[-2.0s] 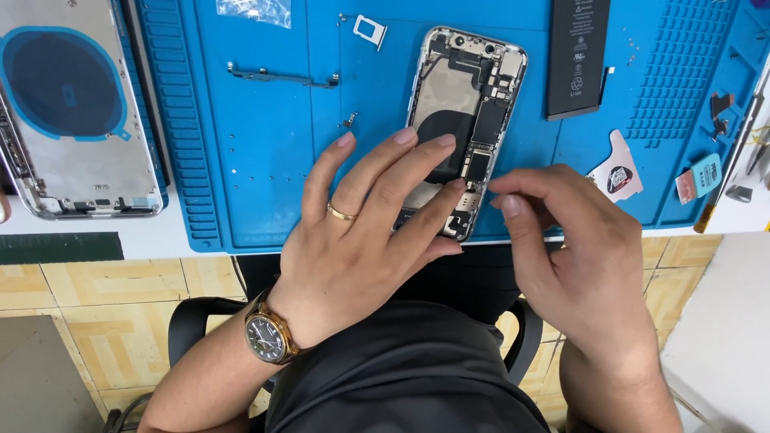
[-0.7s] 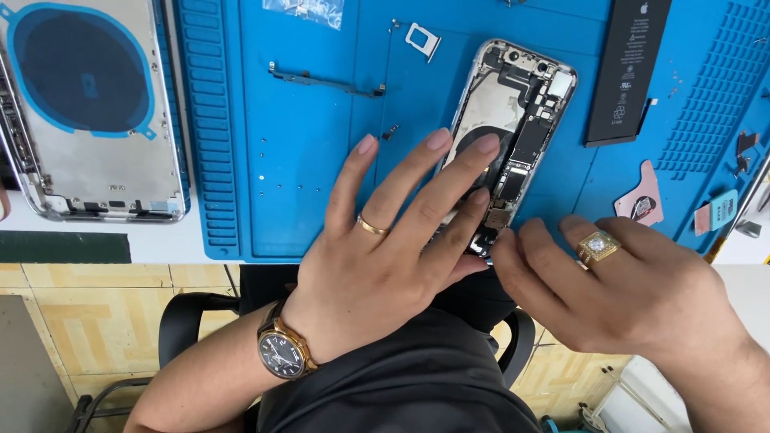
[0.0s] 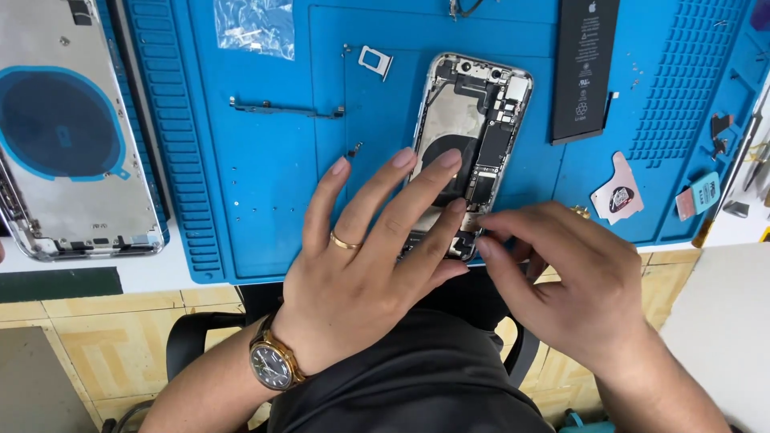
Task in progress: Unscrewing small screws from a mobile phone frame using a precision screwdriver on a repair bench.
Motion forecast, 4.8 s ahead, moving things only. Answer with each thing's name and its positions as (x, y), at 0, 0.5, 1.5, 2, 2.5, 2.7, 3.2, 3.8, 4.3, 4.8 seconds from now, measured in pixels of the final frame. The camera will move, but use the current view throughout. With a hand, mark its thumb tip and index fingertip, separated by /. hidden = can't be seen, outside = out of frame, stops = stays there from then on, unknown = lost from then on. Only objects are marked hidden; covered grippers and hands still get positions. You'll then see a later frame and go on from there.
small silver SIM reader module: (473, 223) (473, 225) (437, 72) (377, 9) stops
left hand: (481, 258)/(459, 209) (480, 256)/(463, 209) (462, 272)/(428, 271) (467, 288)/(419, 281) (449, 266)/(424, 236) (452, 263)/(431, 220) (444, 250)/(425, 222) (446, 256)/(419, 223) (445, 258)/(416, 227) (445, 267)/(464, 238)
right hand: (482, 237)/(482, 229) (475, 239)/(483, 229) (449, 77)/(458, 69) (534, 85)/(531, 71) (558, 223)/(541, 218) (540, 225)/(524, 215) (496, 234)/(468, 223) (490, 223)/(467, 226) (486, 219)/(466, 224) (651, 284)/(600, 266)

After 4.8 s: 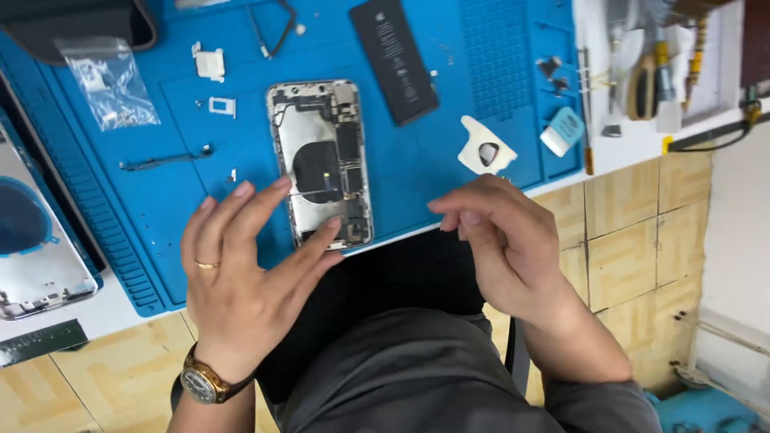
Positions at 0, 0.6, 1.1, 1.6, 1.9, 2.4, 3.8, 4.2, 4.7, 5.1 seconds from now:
silver and gold precision screwdriver: hidden hidden hidden (546, 305) (462, 262) (394, 263) (337, 270) (305, 277) (318, 275) (315, 274)
left hand: (340, 248)/(336, 218) (354, 277)/(353, 248) (356, 291)/(361, 262) (349, 267)/(339, 235) (361, 312)/(287, 284) (241, 345)/(252, 373) (159, 376)/outside (153, 370)/outside (135, 368)/(167, 364) (155, 345)/(179, 323)
right hand: (473, 208)/(437, 207) (754, 62)/(714, 48) (681, 113)/(694, 114) (560, 298)/(568, 317) (453, 256)/(460, 254) (382, 268)/(387, 251) (339, 302)/(362, 287) (320, 312)/(301, 260) (349, 312)/(324, 288) (339, 304)/(327, 284)

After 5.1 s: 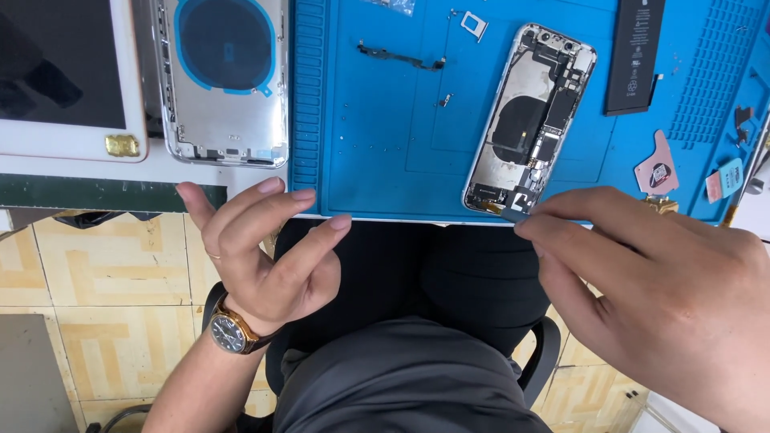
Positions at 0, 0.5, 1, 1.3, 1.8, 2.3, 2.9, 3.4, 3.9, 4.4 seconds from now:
silver and gold precision screwdriver: (520, 218) (521, 214) (519, 214) (530, 216) (549, 221) (415, 217) (566, 252) (563, 237) (521, 222) (503, 209)
left hand: (308, 235)/(345, 221) (305, 230)/(343, 219) (299, 233)/(344, 220) (303, 232)/(345, 219) (298, 231)/(338, 217) (292, 219)/(319, 179) (301, 222)/(338, 181) (393, 242)/(439, 223) (428, 222)/(457, 202) (410, 234)/(449, 210)
right hand: (542, 256)/(531, 232) (544, 256)/(532, 227) (540, 251)/(533, 226) (520, 275)/(513, 195) (553, 264)/(533, 228) (408, 220)/(414, 200) (549, 255)/(572, 242) (555, 234)/(569, 240) (543, 273)/(526, 226) (542, 260)/(511, 199)

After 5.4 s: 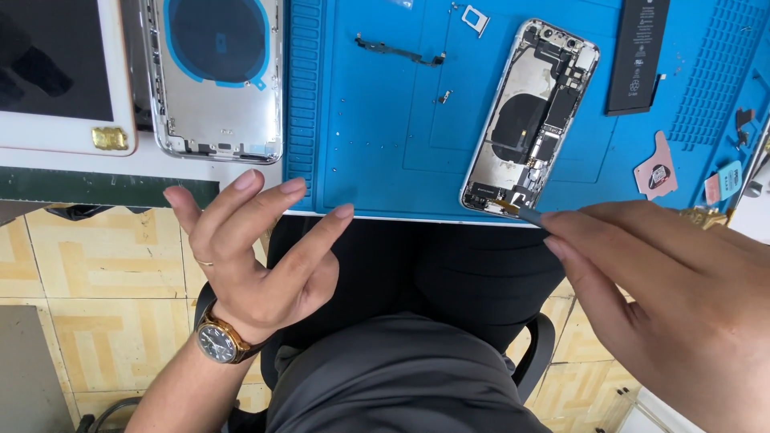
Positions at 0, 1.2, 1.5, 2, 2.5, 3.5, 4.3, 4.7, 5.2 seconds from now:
silver and gold precision screwdriver: (537, 219) (602, 248) (584, 243) (569, 238) (556, 235) (526, 228) (525, 251) (585, 246) (583, 242)
left hand: (307, 235)/(351, 209) (332, 219)/(361, 165) (388, 236)/(425, 201) (424, 243)/(465, 213) (416, 242)/(462, 207) (300, 225)/(325, 187) (351, 216)/(378, 176) (341, 225)/(367, 182) (341, 226)/(367, 188)
right hand: (560, 252)/(550, 220) (592, 258)/(610, 236) (584, 243)/(597, 248) (568, 246)/(579, 244) (550, 276)/(526, 213) (544, 265)/(533, 225) (536, 264)/(539, 246) (589, 253)/(597, 256) (588, 252)/(595, 252)

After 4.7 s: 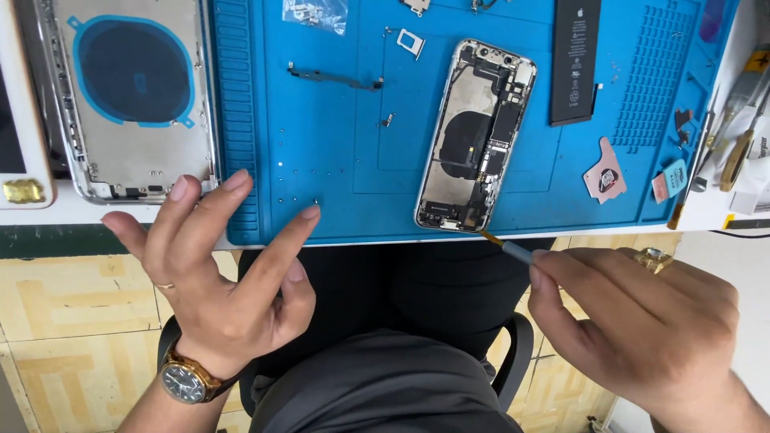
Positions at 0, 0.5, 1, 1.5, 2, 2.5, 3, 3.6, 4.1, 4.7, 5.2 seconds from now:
silver and gold precision screwdriver: (534, 261) (532, 257) (541, 260) (501, 242) (558, 260) (417, 246) (470, 247) (596, 243) (540, 239) (549, 218) (539, 224)
left hand: (288, 259)/(314, 212) (290, 259)/(315, 217) (286, 261)/(309, 217) (263, 273)/(295, 228) (262, 273)/(293, 227) (286, 252)/(310, 201) (320, 239)/(346, 201) (412, 230)/(440, 202) (457, 204)/(461, 191) stops
right hand: (538, 268)/(546, 271) (537, 267)/(544, 266) (518, 288)/(557, 259) (536, 290)/(508, 234) (554, 286)/(532, 257) (415, 251)/(419, 231) (469, 252)/(481, 231) (575, 229)/(555, 240) (506, 219)/(489, 198) (503, 210)/(494, 203) (493, 229)/(486, 232)

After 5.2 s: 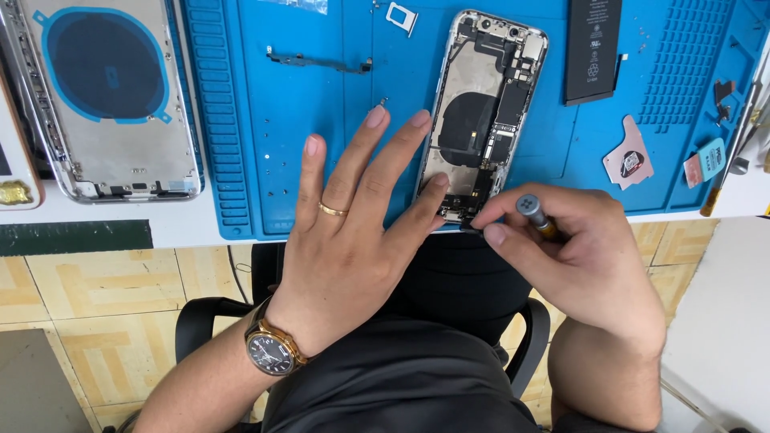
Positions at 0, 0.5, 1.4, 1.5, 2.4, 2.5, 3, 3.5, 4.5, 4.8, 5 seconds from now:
silver and gold precision screwdriver: (539, 219) (540, 203) (510, 187) (507, 184) (524, 177) (534, 183) (594, 192) (605, 263) (526, 276) (527, 279) (525, 273)
small black speaker module: (472, 216) (476, 208) (475, 205) (476, 204) (486, 195) (491, 199) (525, 187) stops
left hand: (447, 202)/(445, 184) (441, 194)/(458, 172) (443, 191)/(459, 179) (446, 194)/(463, 183) (443, 200)/(467, 182) (437, 198)/(461, 177) (440, 195)/(457, 163) (450, 226)/(450, 221) (470, 244)/(469, 197) (469, 243)/(471, 206) (471, 245)/(468, 208)
right hand: (488, 224)/(481, 227) (493, 196)/(489, 199) (495, 192)/(498, 184) (494, 193)/(497, 185) (508, 186)/(504, 179) (510, 189)/(507, 180) (552, 174)/(555, 186) (635, 262)/(612, 254) (525, 295)/(514, 257) (525, 294)/(514, 257) (518, 289)/(513, 256)

